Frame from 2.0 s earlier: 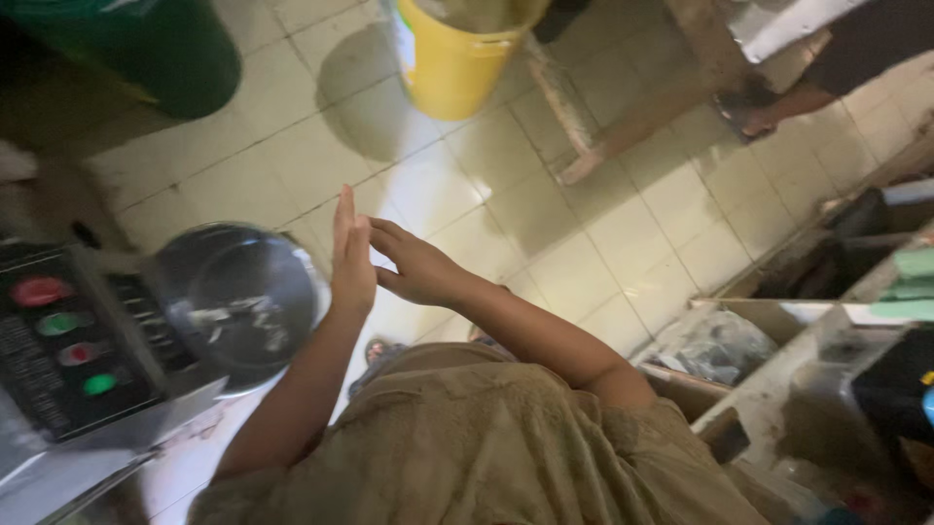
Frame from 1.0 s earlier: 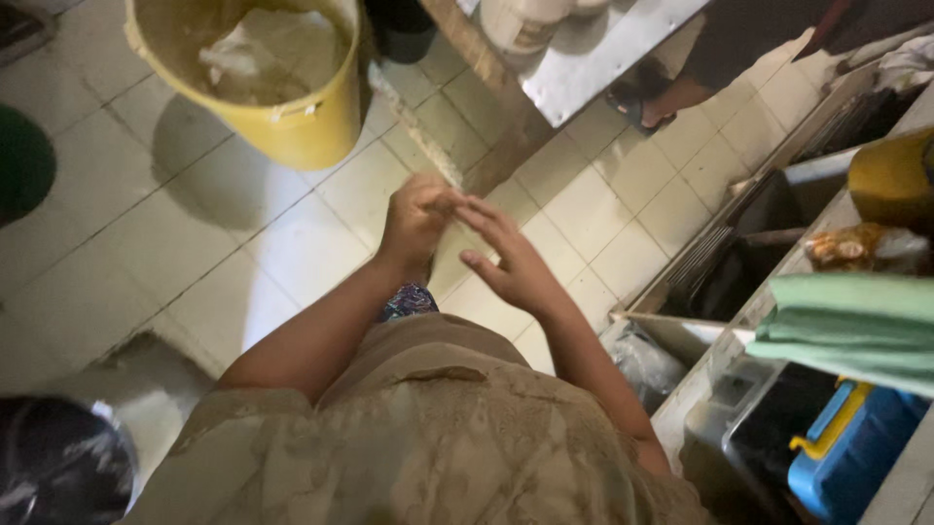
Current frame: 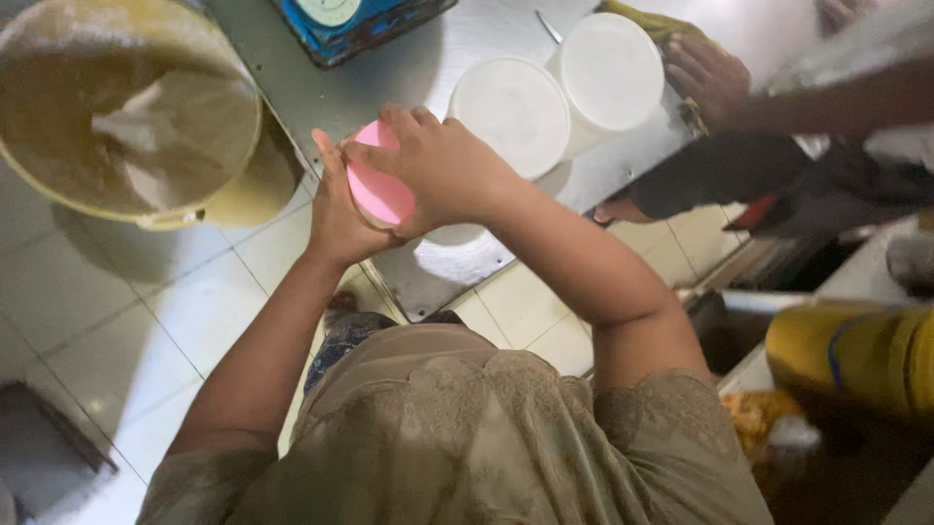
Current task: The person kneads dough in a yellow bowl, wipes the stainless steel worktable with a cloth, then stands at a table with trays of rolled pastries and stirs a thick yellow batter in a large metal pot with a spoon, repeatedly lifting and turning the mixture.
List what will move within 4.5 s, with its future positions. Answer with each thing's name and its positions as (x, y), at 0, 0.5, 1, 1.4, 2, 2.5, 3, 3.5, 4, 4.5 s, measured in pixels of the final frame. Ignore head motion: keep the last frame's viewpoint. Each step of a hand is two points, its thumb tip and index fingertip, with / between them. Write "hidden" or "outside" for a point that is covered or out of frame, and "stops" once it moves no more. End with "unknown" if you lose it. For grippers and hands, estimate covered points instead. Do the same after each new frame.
clear jar with pink lid: (382, 178) (370, 153) (339, 95) stops
wide translucent white lidded container: (508, 120) (508, 120) (480, 89) (467, 68) (474, 64) (476, 49) stops
narrower white lidded container: (604, 80) (604, 80) (604, 80) (602, 90) (567, 50) (571, 22) stops
blue-handled scissors: (550, 28) (550, 28) (550, 28) (550, 28) (550, 28) (585, 78) (577, 164) (480, 203) (484, 181) (484, 181)
left hand: (417, 228)/(314, 126) (402, 207)/(260, 121) (374, 116)/(280, 50) (389, 138)/(325, 59) (463, 107)/(439, 21) (459, 104)/(434, 19) (481, 97)/(449, 11) (487, 115)/(467, 30) (471, 152)/(464, 84) (470, 136)/(451, 65)
right hand: (403, 235)/(349, 146) (380, 209)/(363, 127) (453, 165)/(453, 88) (579, 123)/(635, 48) (528, 72)/(587, 7) (571, 101)/(602, 48) (566, 198)/(580, 196) (510, 230)/(509, 196) (523, 130)/(512, 107) outside

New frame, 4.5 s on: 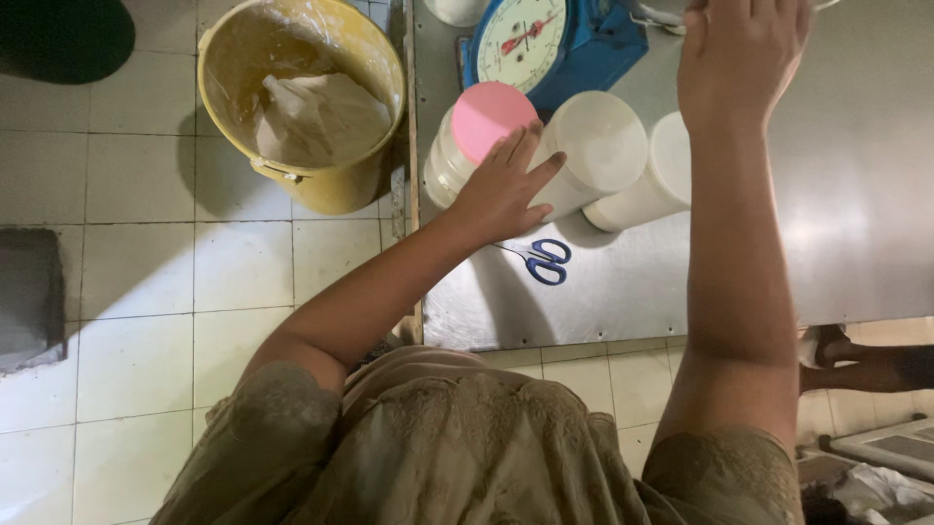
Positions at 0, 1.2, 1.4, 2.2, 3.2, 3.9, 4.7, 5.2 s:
left hand: (549, 214)/(563, 156) (502, 212)/(519, 173) (496, 204)/(520, 155) (411, 165)/(420, 160) (285, 116)/(281, 83) outside outside (392, 186)/(416, 165)
right hand: (691, 22)/(702, 6) (510, 199)/(526, 167) (503, 190)/(526, 160) (488, 159)/(522, 131) (451, 248)/(494, 238) (451, 198)/(523, 201) (449, 197)/(512, 209) (370, 295)/(429, 314)

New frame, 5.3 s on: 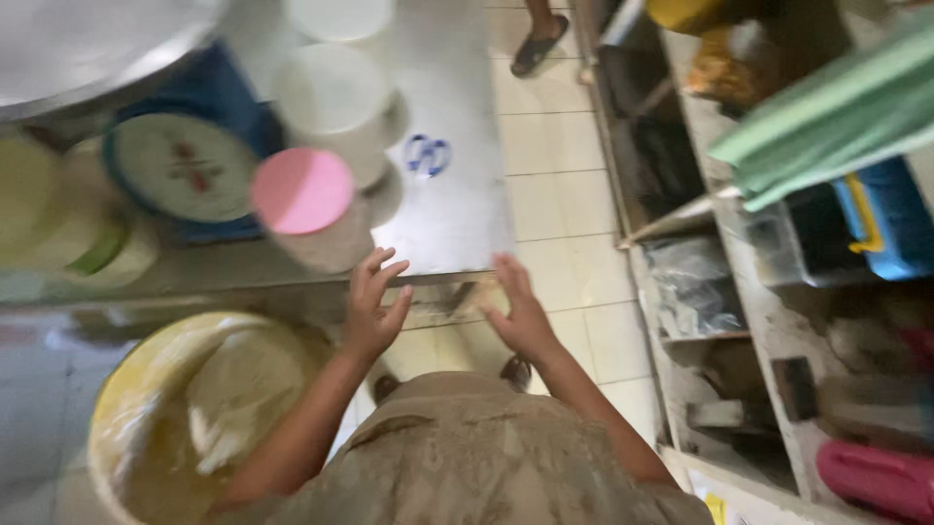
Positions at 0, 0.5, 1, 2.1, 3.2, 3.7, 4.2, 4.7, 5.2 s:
left hand: (409, 290)/(399, 262) (476, 281)/(453, 271) (482, 293)/(459, 284) (468, 255)/(460, 280) (469, 254)/(471, 285) (470, 253)/(476, 286) (445, 209)/(424, 232) (409, 305)/(403, 309) (396, 435)/(394, 429)
right hand: (482, 307)/(493, 255) (585, 303)/(570, 272) (578, 247)/(574, 240) (495, 140)/(459, 137) (458, 164)/(439, 176) (480, 127)/(458, 135) (464, 153)/(432, 158) (474, 265)/(445, 253) (460, 422)/(427, 411)

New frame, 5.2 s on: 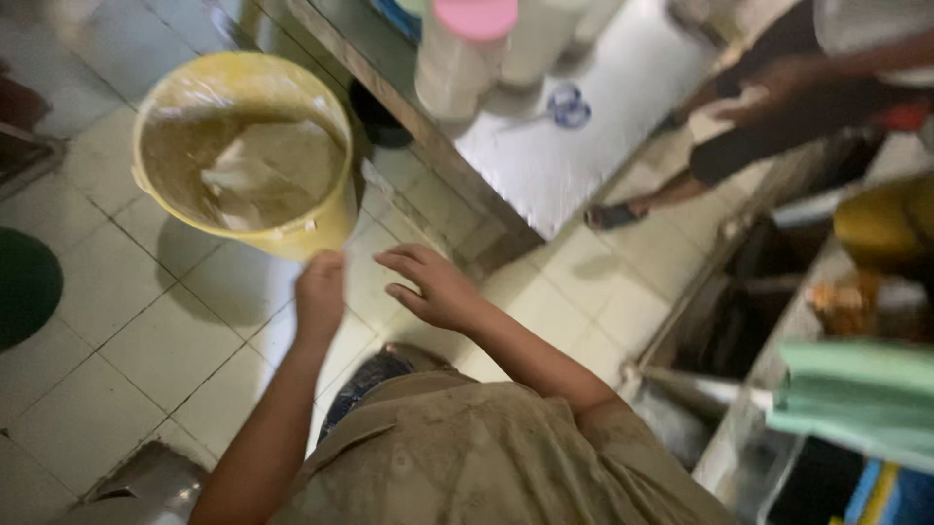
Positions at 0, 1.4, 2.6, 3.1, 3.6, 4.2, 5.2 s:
left hand: (338, 261)/(341, 258) (188, 178)/(195, 145) (170, 148)/(168, 91) (80, 39)/outside (93, 94)/(137, 19) (187, 140)/(188, 64) (127, 134)/(111, 37)
right hand: (390, 293)/(377, 258) (186, 197)/(215, 163) (194, 168)/(226, 118) outside (172, 18)/outside (189, 150)/(227, 95) (120, 126)/(157, 67)

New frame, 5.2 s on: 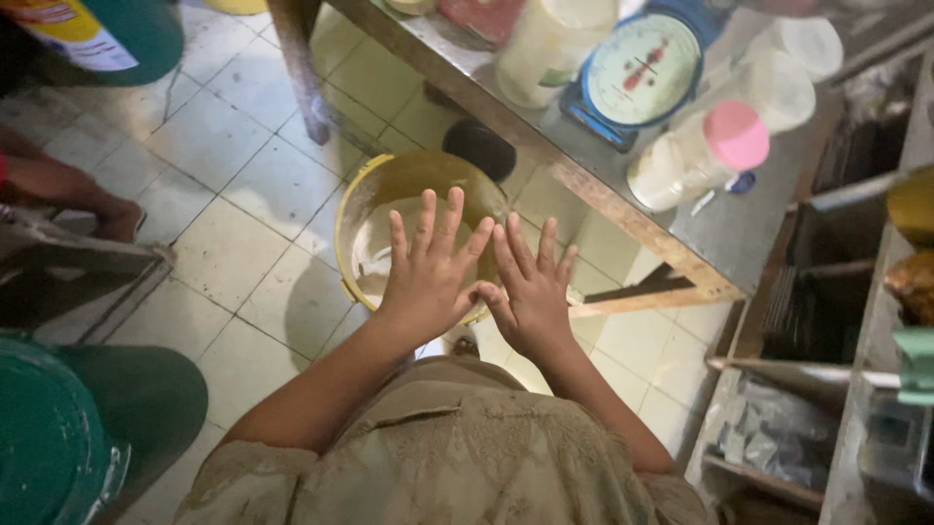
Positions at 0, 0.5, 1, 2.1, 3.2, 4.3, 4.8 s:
left hand: (489, 292)/(490, 220) (518, 298)/(537, 232) (555, 317)/(588, 261) (498, 280)/(511, 220) (462, 278)/(465, 215) (570, 272)/(581, 223) (710, 253)/(716, 197)
right hand: (480, 286)/(499, 230) (522, 295)/(566, 248) (555, 321)/(604, 283) (525, 316)/(548, 269) (495, 307)/(503, 256) (605, 298)/(619, 254) (733, 256)/(741, 212)

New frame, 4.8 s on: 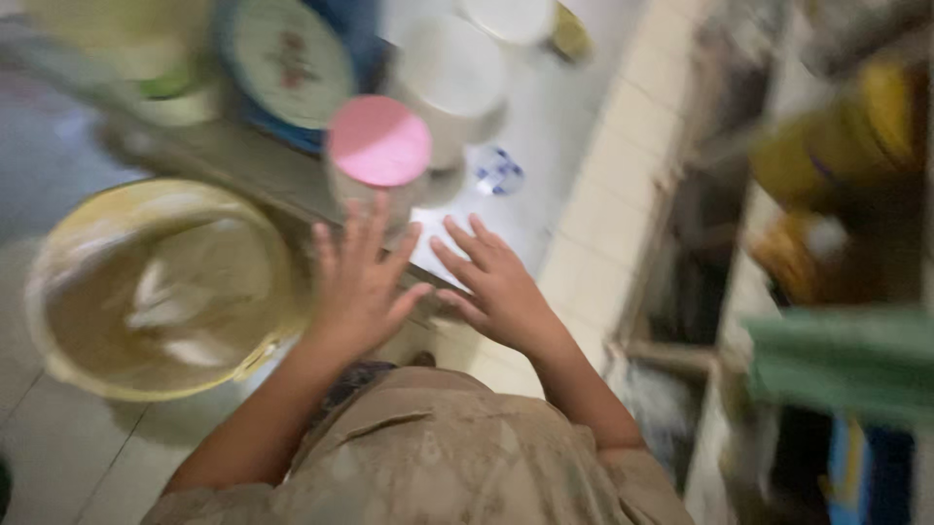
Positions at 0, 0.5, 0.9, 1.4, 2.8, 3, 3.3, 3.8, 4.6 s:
left hand: (425, 294)/(415, 226) (437, 251)/(393, 209) (453, 391)/(399, 405) outside unknown
right hand: (441, 299)/(432, 246) (458, 261)/(424, 224) (444, 377)/(396, 391) outside unknown

